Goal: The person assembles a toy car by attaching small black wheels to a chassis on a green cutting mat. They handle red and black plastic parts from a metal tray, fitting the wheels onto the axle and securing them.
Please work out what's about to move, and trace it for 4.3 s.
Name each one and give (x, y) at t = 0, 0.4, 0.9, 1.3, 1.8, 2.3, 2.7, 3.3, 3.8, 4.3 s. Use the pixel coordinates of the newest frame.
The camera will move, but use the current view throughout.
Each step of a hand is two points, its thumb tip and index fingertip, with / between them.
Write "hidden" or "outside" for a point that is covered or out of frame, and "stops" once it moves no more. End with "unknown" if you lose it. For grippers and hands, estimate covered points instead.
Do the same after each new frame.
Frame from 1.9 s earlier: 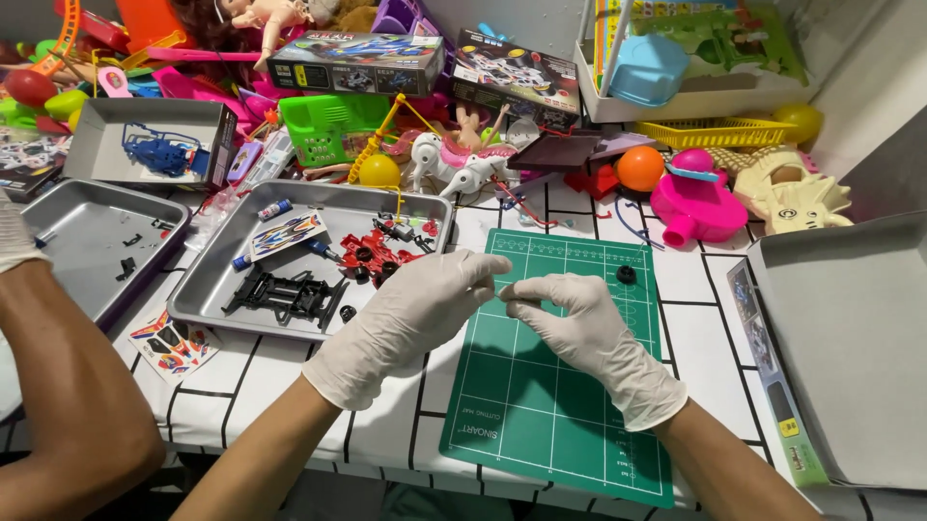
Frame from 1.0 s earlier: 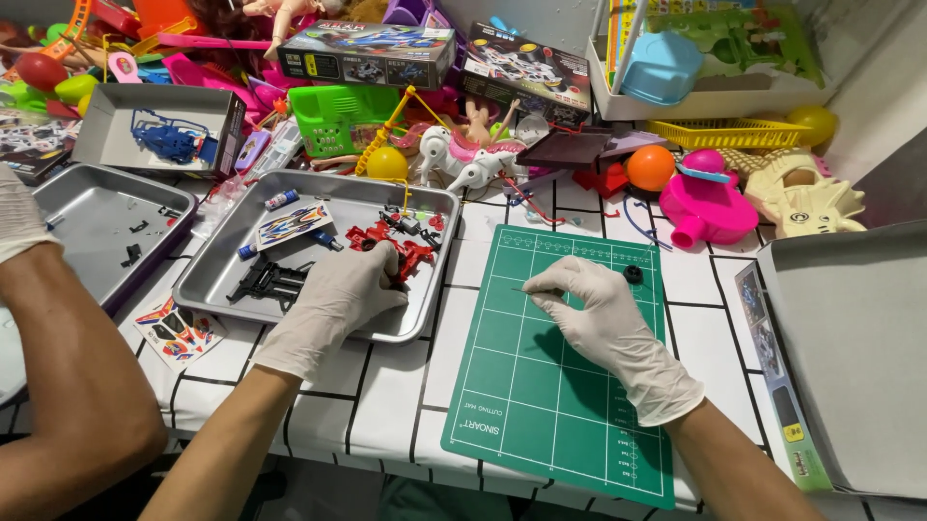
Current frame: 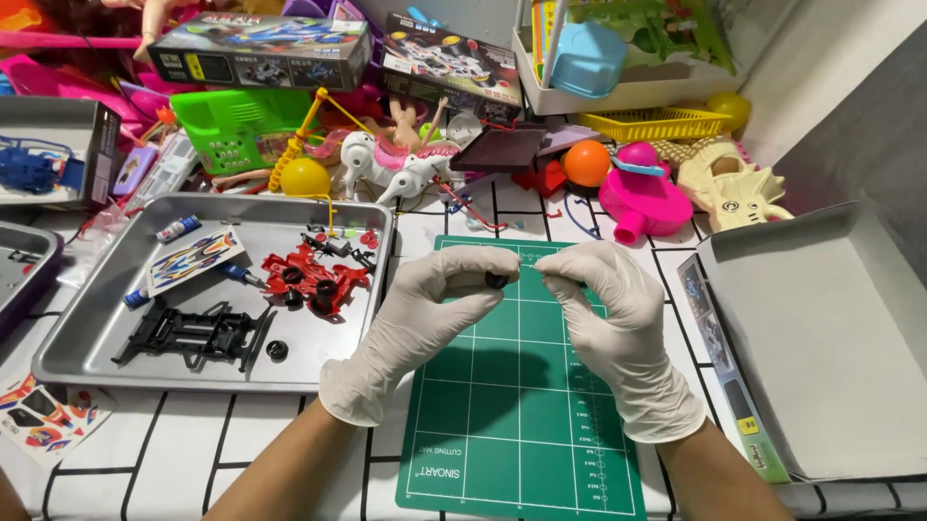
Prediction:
thin metal axle: (532, 266) (518, 283) (525, 292) (515, 293) (509, 291) (509, 292) (509, 296) (506, 299) hidden hidden
black wheel hub: (495, 278) (481, 273) (500, 300) (500, 291) (496, 286) (496, 286) (496, 291) (492, 297) (496, 295) (502, 290)
left hand: (509, 296)/(516, 259) (502, 290)/(500, 251) (501, 298)/(512, 275) (496, 290)/(507, 265) (493, 286)/(507, 261) (497, 291)/(509, 265) (500, 295)/(505, 268) (495, 300)/(499, 274) (494, 298)/(503, 275) (495, 290)/(506, 267)
right hand: (542, 269)/(536, 267) (529, 279)/(515, 277) (542, 286)/(527, 285) (528, 291)/(514, 294) (525, 290)/(513, 298) (525, 293)/(513, 296) (533, 296)/(508, 291) (523, 295)/(500, 296) (518, 294)/(502, 297) (521, 293)/(495, 309)

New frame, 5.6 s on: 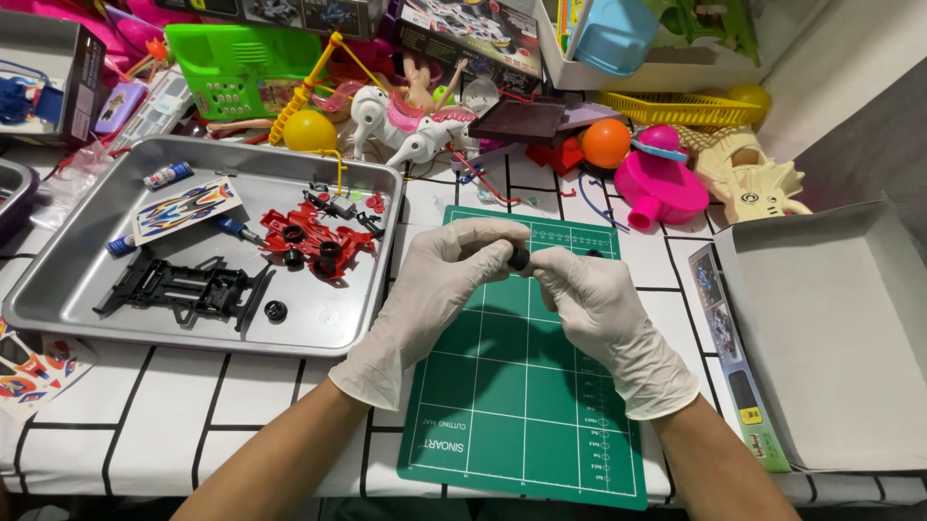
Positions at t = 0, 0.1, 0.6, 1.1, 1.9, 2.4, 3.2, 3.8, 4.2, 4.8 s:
black wheel hub: (519, 258) (518, 260) (518, 259) (511, 268) (518, 274) (517, 283) (518, 263) (516, 273) stops
left hand: (521, 245)/(532, 230) (527, 273)/(527, 242) (526, 273)/(525, 243) (521, 276)/(518, 256) (524, 286)/(520, 261) (519, 300)/(522, 272) (523, 268)/(540, 244) (517, 282)/(526, 260) (514, 280)/(523, 267) (514, 282)/(525, 270)
right hand: (544, 264)/(519, 271) (542, 264)/(520, 266) (540, 271)/(514, 283) (542, 285)/(508, 292) (531, 280)/(506, 295) (548, 278)/(514, 289) (543, 268)/(515, 285) (541, 282)/(514, 296) (542, 283)/(515, 294) (543, 279)/(521, 288)

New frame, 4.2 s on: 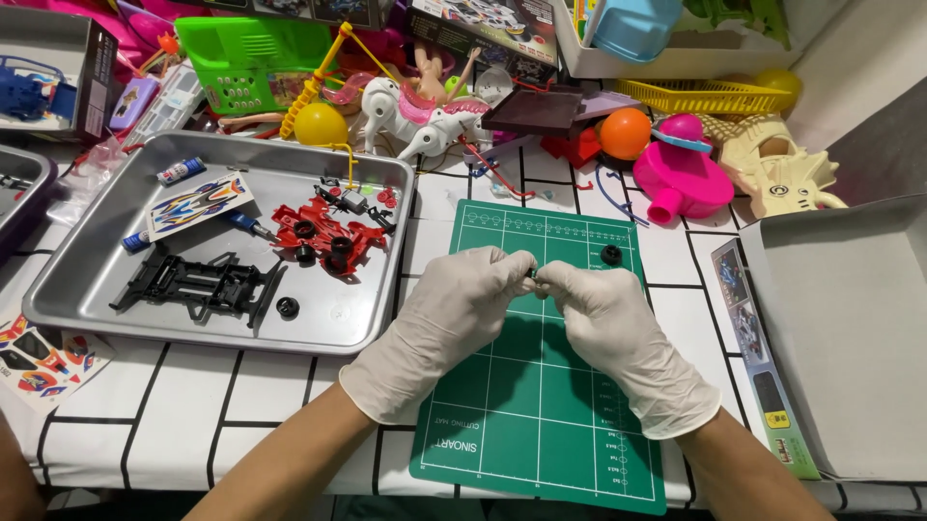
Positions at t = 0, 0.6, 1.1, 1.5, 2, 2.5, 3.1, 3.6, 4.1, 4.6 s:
black wheel hub: (532, 272) (532, 272) (532, 271) (533, 270) (533, 269) (530, 265) (534, 265) (564, 234) (568, 248) (563, 248)
black rubber tire: (336, 260) (336, 260) (336, 260) (336, 260) (336, 260) (332, 254) (326, 247) (536, 216) (540, 243) (534, 242)
left hand: (525, 277)/(535, 264) (526, 278)/(537, 266) (529, 268)/(535, 254) (539, 276)/(550, 258) (534, 277)/(539, 254) (416, 251)/(419, 229) (344, 269)/(331, 238) (536, 232)/(547, 189) (549, 263)/(553, 220) (552, 265)/(551, 217)
right hand: (555, 280)/(527, 291) (555, 276)/(533, 284) (549, 268)/(526, 281) (549, 267)/(524, 277) (560, 274)/(530, 283) (555, 260)/(538, 261) (558, 261)/(543, 262) (585, 242)/(571, 238) (594, 248)/(575, 248) (589, 253)/(572, 248)

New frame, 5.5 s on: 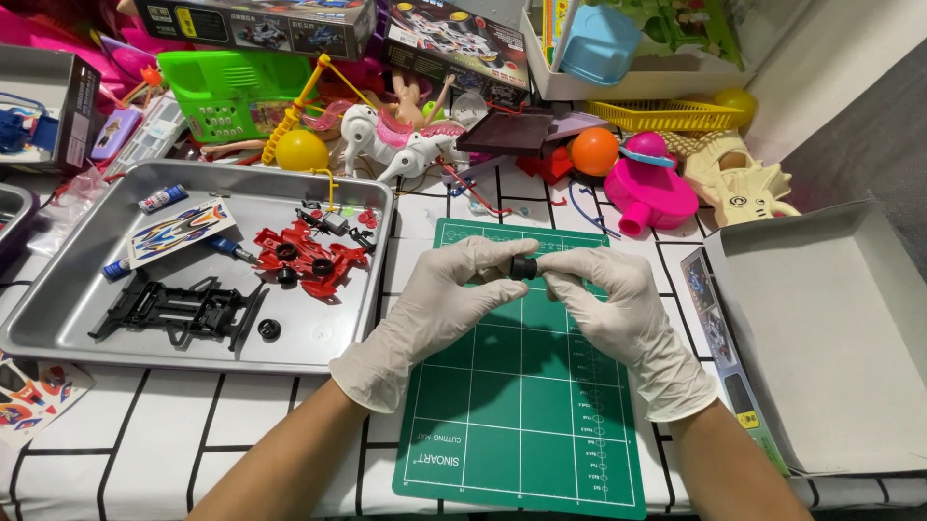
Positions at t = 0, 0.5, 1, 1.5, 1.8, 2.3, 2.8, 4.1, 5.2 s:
left hand: (530, 290)/(533, 237) (522, 273)/(530, 241) (524, 282)/(527, 256) (523, 279)/(526, 259) (526, 281)/(528, 253) (527, 288)/(523, 258) (525, 285)/(529, 252) (525, 282)/(521, 261) (515, 269)/(525, 250)
right hand: (552, 269)/(536, 264) (540, 272)/(528, 269) (536, 278)/(524, 277) (539, 273)/(526, 282) (537, 283)/(522, 289) (530, 277)/(520, 287) (531, 287)/(522, 297) (510, 285)/(504, 305) (517, 280)/(500, 297)

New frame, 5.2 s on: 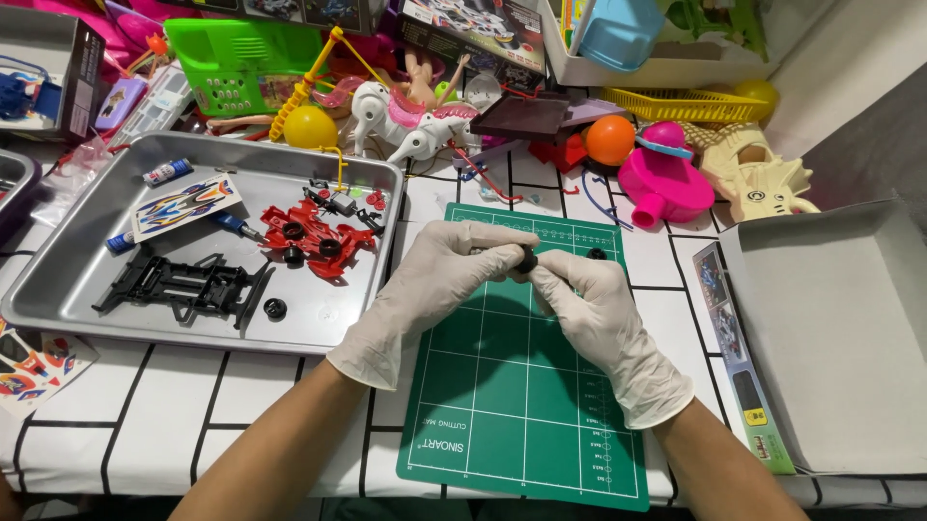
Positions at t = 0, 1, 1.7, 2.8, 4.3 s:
left hand: (528, 256)/(540, 237) (532, 259)/(536, 241) (530, 287)/(537, 261) (523, 277)/(529, 252) (536, 265)/(538, 231)
right hand: (530, 267)/(512, 284) (532, 267)/(529, 307) (529, 274)/(527, 307) (530, 273)/(518, 285) (535, 261)/(521, 263)

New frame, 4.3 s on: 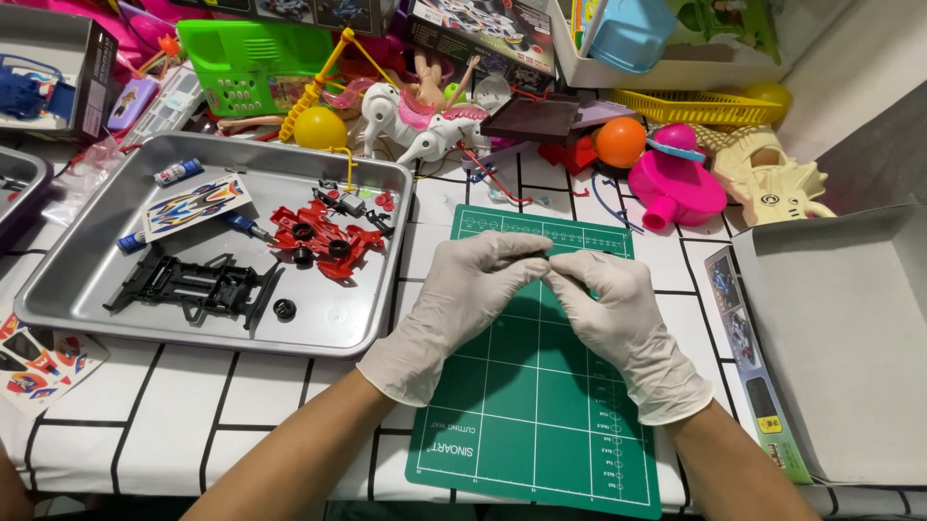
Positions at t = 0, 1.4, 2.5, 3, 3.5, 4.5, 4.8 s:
black wheel hub: hidden (547, 276) (544, 277) (549, 256) (545, 258) (545, 259) (541, 268)
black rubber tire: hidden (547, 276) (543, 277) (548, 256) (545, 258) (544, 259) (541, 268)
left hand: (548, 269)/(551, 235) (548, 285)/(551, 262) (546, 280)/(548, 262) (552, 260)/(557, 234) (544, 263)/(551, 241) (541, 262)/(550, 232) (541, 275)/(545, 252)
right hand: (547, 265)/(533, 266) (548, 285)/(540, 303) (550, 276)/(535, 282) (558, 267)/(542, 275) (553, 266)/(541, 269) (555, 266)/(539, 274) (549, 275)/(537, 287)

